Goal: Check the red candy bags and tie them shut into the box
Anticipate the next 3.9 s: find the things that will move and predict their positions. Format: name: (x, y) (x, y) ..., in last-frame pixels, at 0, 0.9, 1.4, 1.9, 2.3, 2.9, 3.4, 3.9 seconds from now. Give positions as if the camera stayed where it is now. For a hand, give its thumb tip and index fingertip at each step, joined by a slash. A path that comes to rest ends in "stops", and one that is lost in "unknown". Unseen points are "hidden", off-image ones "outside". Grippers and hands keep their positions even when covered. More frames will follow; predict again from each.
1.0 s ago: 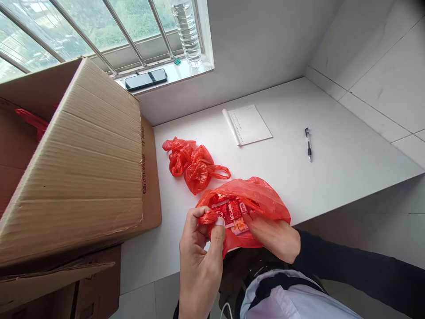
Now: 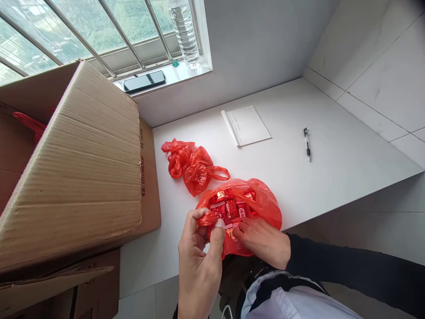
left hand: (220, 219)/(212, 219) (222, 217)/(214, 217) (224, 217)/(217, 216) (222, 216)/(214, 215) (223, 216)/(215, 215) (218, 219)/(207, 218) (219, 230)/(208, 218) (207, 228)/(183, 217)
right hand: (246, 237)/(241, 239) (242, 228)/(225, 221) (258, 212)/(242, 197) unknown

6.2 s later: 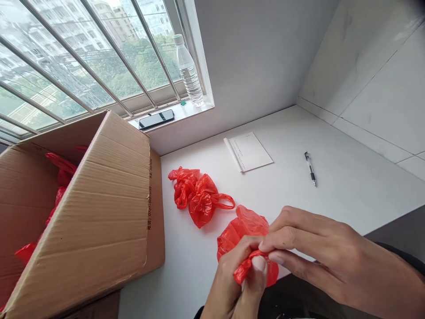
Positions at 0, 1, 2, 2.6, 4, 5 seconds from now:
red plastic candy bag: (244, 239) (250, 255) (253, 248) (251, 252) (257, 237) (257, 240)
right hand: (274, 261)/(261, 262) (256, 243)/(235, 237) (258, 249)/(248, 231) (256, 253)/(246, 229) (271, 229)/(260, 223) (259, 226)/(258, 218)

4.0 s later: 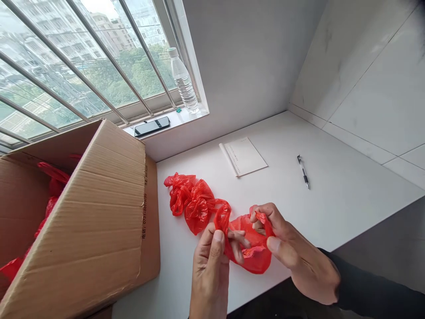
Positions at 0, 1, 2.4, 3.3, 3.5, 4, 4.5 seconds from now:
left hand: (225, 231)/(234, 243) (243, 232)/(253, 245) (239, 243)/(242, 228) (233, 243)/(234, 235) (236, 244)/(240, 228) (229, 253)/(232, 233) (219, 275)/(224, 268)
right hand: (262, 234)/(252, 229) (252, 231)/(251, 224) (250, 243)/(235, 231) (247, 230)/(247, 231) (249, 227)/(249, 230) (253, 222)/(254, 227) (263, 206)/(264, 211)

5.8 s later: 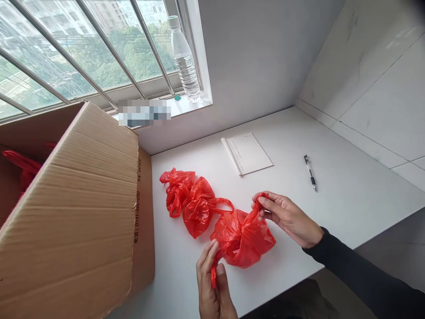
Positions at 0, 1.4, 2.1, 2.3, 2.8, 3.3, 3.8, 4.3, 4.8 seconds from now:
red plastic candy bag: (243, 237) (260, 255) (267, 269) (271, 261) (259, 254) (260, 257) (259, 258) (261, 262) (279, 280)
left hand: (219, 264)/(218, 246) (225, 283)/(229, 257) (241, 287)/(227, 252) (259, 263)/(267, 249) (254, 255)/(259, 256) (241, 259)/(234, 238) (230, 258)/(229, 253) (217, 261)/(220, 250) (205, 273)/(218, 266)
right hand: (260, 197)/(254, 202) (277, 204)/(266, 209) (278, 214)/(260, 219) (278, 232)/(260, 223) (268, 249)/(258, 250) (277, 245)/(267, 229) (284, 235)/(274, 232) (289, 232)/(279, 230) (343, 266)/(343, 292)

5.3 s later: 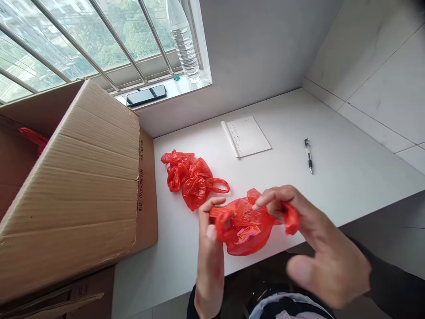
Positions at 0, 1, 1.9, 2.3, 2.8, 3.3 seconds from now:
red plastic candy bag: (247, 226) (252, 226) (240, 230) (238, 234) (243, 228) (236, 226)
left hand: (211, 225)/(223, 205) (196, 219)/(213, 217) (239, 220)/(249, 231) (233, 224)/(235, 214) (218, 236)/(225, 214) (210, 239)/(224, 252)
right hand: (274, 252)/(263, 213) (288, 203)/(269, 201) (252, 246)/(247, 241) (240, 209)/(229, 209) (254, 196)/(250, 198) (256, 182)/(254, 191)

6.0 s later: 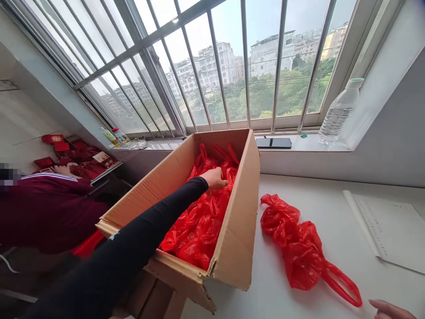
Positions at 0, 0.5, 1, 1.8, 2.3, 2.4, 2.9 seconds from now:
red plastic candy bag: (305, 257) (305, 257) (303, 249) (367, 315) outside outside outside

